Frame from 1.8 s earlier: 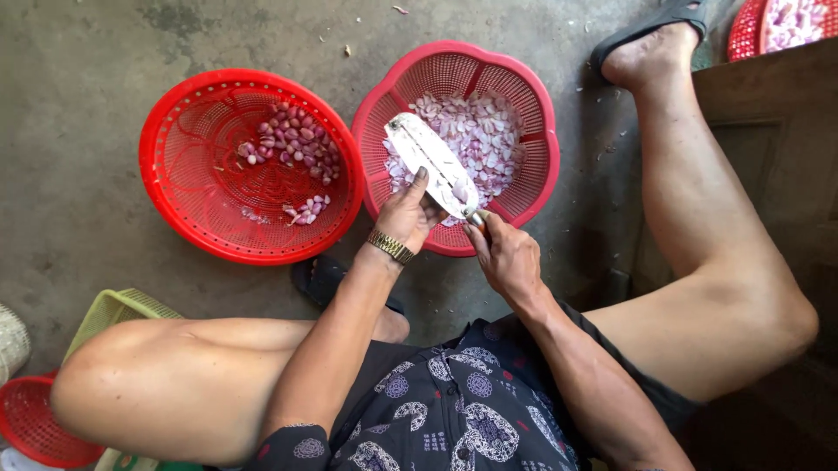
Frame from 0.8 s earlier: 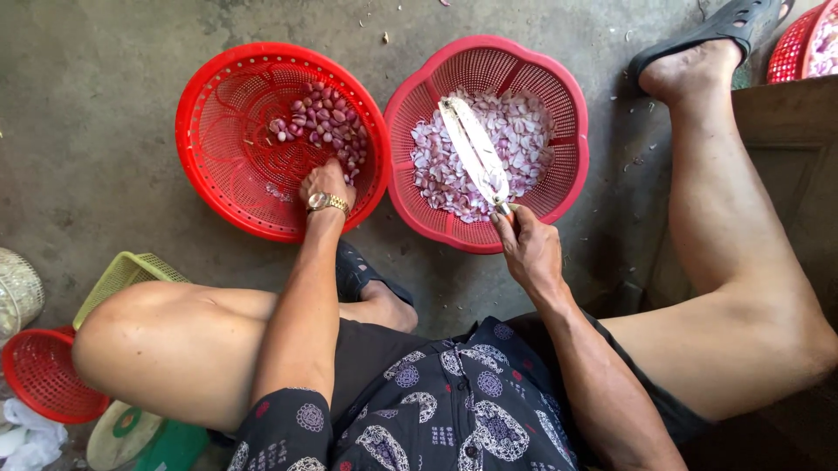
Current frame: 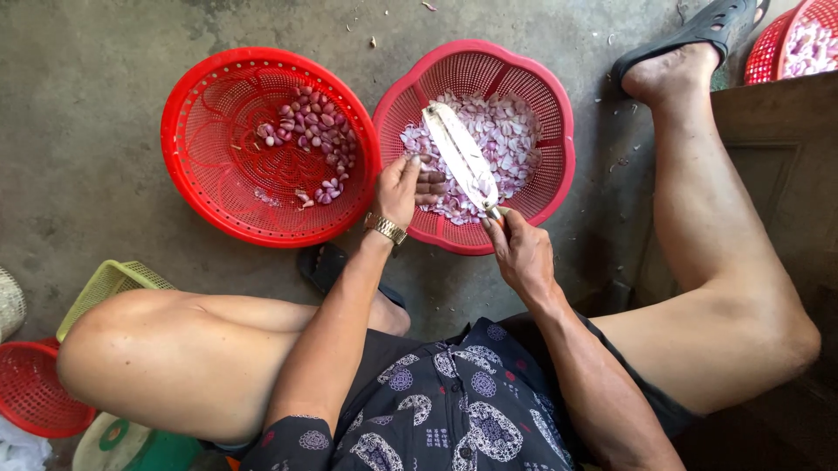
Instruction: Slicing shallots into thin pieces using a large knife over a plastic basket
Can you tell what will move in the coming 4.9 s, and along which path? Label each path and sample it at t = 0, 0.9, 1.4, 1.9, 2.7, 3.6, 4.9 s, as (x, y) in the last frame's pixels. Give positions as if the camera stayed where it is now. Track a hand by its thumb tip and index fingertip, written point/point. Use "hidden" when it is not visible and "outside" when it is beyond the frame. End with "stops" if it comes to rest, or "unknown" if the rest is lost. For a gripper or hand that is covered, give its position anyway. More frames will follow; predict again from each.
large slicing knife: (462, 160) (453, 176) (450, 178) (464, 160) (470, 155) (460, 163) (450, 174)
left hand: (415, 158)/(430, 158) (448, 165)/(449, 173) (452, 169)/(454, 169) (469, 167)/(467, 187) (339, 186)/(330, 187) (411, 150)/(423, 164) (452, 165)/(453, 169)
right hand: (486, 220)/(495, 215) (480, 238)/(490, 227) (479, 239)/(489, 228) (487, 221)/(496, 214) (490, 216)/(497, 213) (485, 225)/(497, 212) (479, 239)/(487, 226)

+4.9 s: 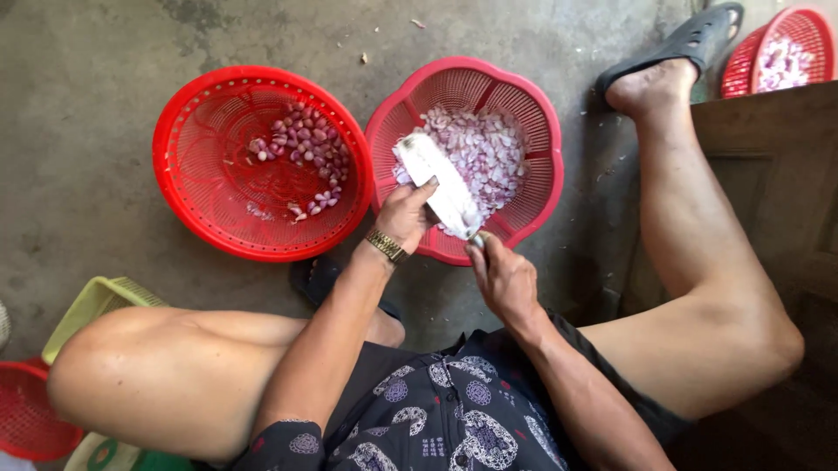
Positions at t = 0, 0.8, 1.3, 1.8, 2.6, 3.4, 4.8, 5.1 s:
large slicing knife: (440, 187) (444, 182) (465, 164) (457, 165) (430, 192) (438, 187) (458, 163) (455, 165)
left hand: (441, 178)/(443, 182) (442, 182)/(446, 178) (424, 187)/(426, 170) (317, 202)/(316, 199) (418, 168)/(422, 183) (441, 180)/(448, 182) (333, 161)/(333, 153) (399, 168)/(401, 162)
right hand: (470, 250)/(478, 237) (471, 244)/(482, 230) (486, 225)/(493, 219) (480, 226)/(486, 222) (464, 251)/(472, 234) (468, 246)/(477, 233) (481, 226)/(487, 220) (480, 228)/(487, 219)

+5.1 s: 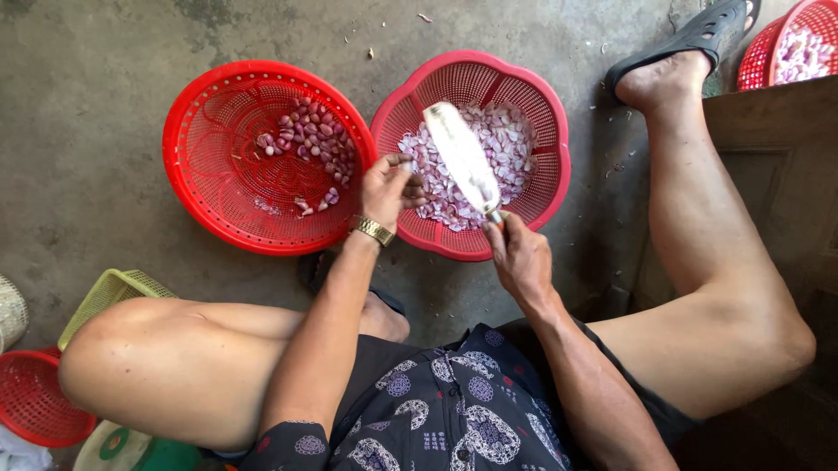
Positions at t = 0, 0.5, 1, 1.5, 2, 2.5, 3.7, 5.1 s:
large slicing knife: (463, 161) (447, 171) (458, 164) (460, 162) (453, 173) (482, 153) (457, 166) (466, 158)
left hand: (407, 164)/(409, 158) (441, 168)/(443, 189) (449, 175)/(454, 183) (459, 184)/(463, 193) (448, 174)/(452, 182) (382, 166)/(381, 160) (421, 171)/(419, 162) (455, 189)/(464, 197)

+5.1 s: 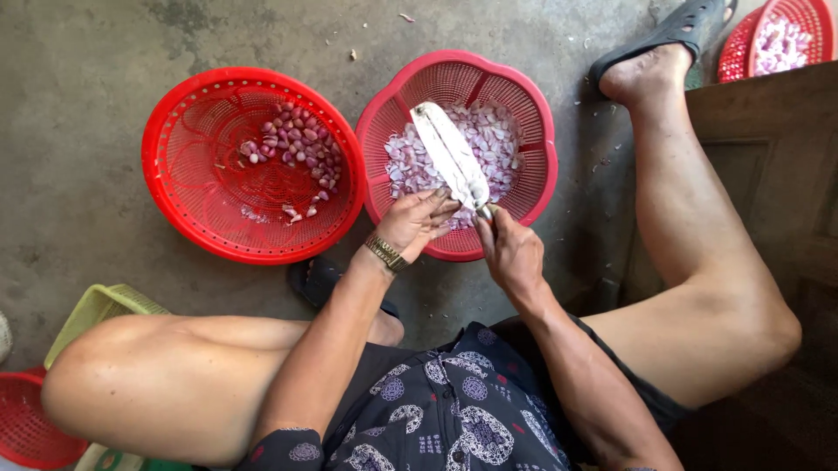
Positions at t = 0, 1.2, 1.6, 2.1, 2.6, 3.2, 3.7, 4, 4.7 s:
large slicing knife: (452, 158) (439, 171) (440, 168) (444, 166) (471, 145) (465, 144) (482, 139) (473, 144) (477, 137)
left hand: (442, 190)/(452, 198) (437, 172)/(442, 184) (449, 177)/(449, 185) (446, 177)/(450, 184) (464, 183)/(467, 198) (486, 188)/(477, 186) (461, 194)/(465, 188) (458, 185)/(464, 181) (419, 185)/(425, 185)
right hand: (478, 223)/(488, 210) (469, 233)/(480, 217) (468, 230)/(479, 216) (469, 229)/(481, 216) (489, 209)/(504, 198) (493, 216)/(507, 207) (503, 212)/(516, 192) (494, 215)/(506, 200) (499, 210)/(513, 189)

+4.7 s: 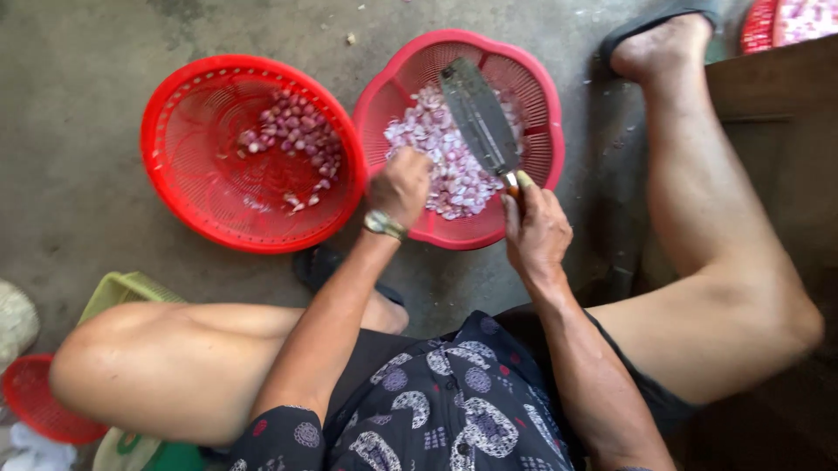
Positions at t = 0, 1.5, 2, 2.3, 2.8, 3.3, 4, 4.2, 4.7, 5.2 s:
large slicing knife: (481, 120) (451, 150) (451, 145) (438, 163) (438, 157) (438, 157) (458, 137) (456, 141) stops
left hand: (421, 172)/(427, 171) (412, 157)/(415, 165) (437, 156)/(451, 175) (421, 150)/(429, 167) (433, 162)/(434, 176) (432, 154)/(442, 167) (321, 179)/(316, 176) (328, 186)/(321, 180) (364, 146)/(365, 138) (440, 166)/(453, 177)
right hand: (504, 196)/(518, 174) (479, 216)/(487, 195) (478, 210)/(487, 189) (469, 226)/(477, 207) (467, 219)/(481, 211) (466, 219)/(479, 206) (480, 205)/(487, 192) (480, 207)/(487, 195) (476, 208)/(482, 194) (476, 209)/(488, 190)

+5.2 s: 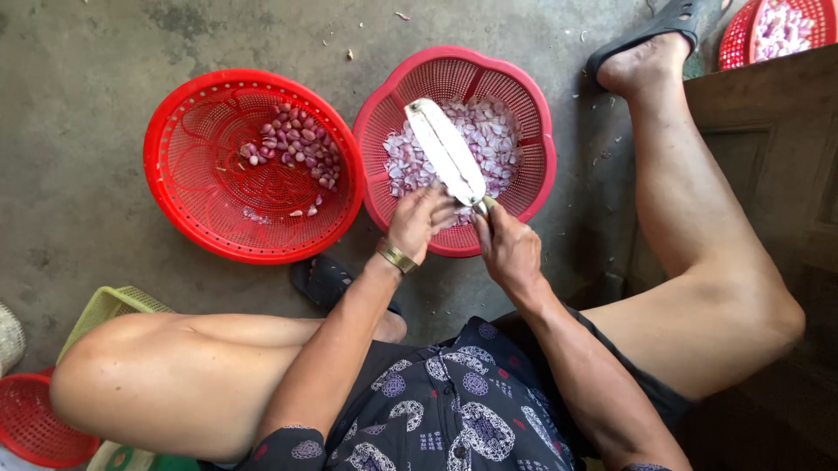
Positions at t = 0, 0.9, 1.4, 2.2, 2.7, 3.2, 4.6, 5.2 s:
large slicing knife: (448, 154) (434, 167) (432, 168) (453, 151) (452, 151) (428, 183) (440, 159) (435, 161)
left hand: (437, 178)/(449, 188) (431, 173)/(431, 183) (429, 166)/(435, 185) (323, 189)/(322, 182) (319, 163)/(318, 163) (386, 148)/(412, 164) (441, 177)/(443, 187) (440, 169)/(444, 185)
right hand: (473, 219)/(483, 200) (467, 232)/(475, 211) (464, 228)/(474, 213) (477, 213)/(483, 201) (476, 213)/(482, 204) (461, 240)/(473, 235) (467, 223)/(476, 213) (465, 223)/(473, 209)

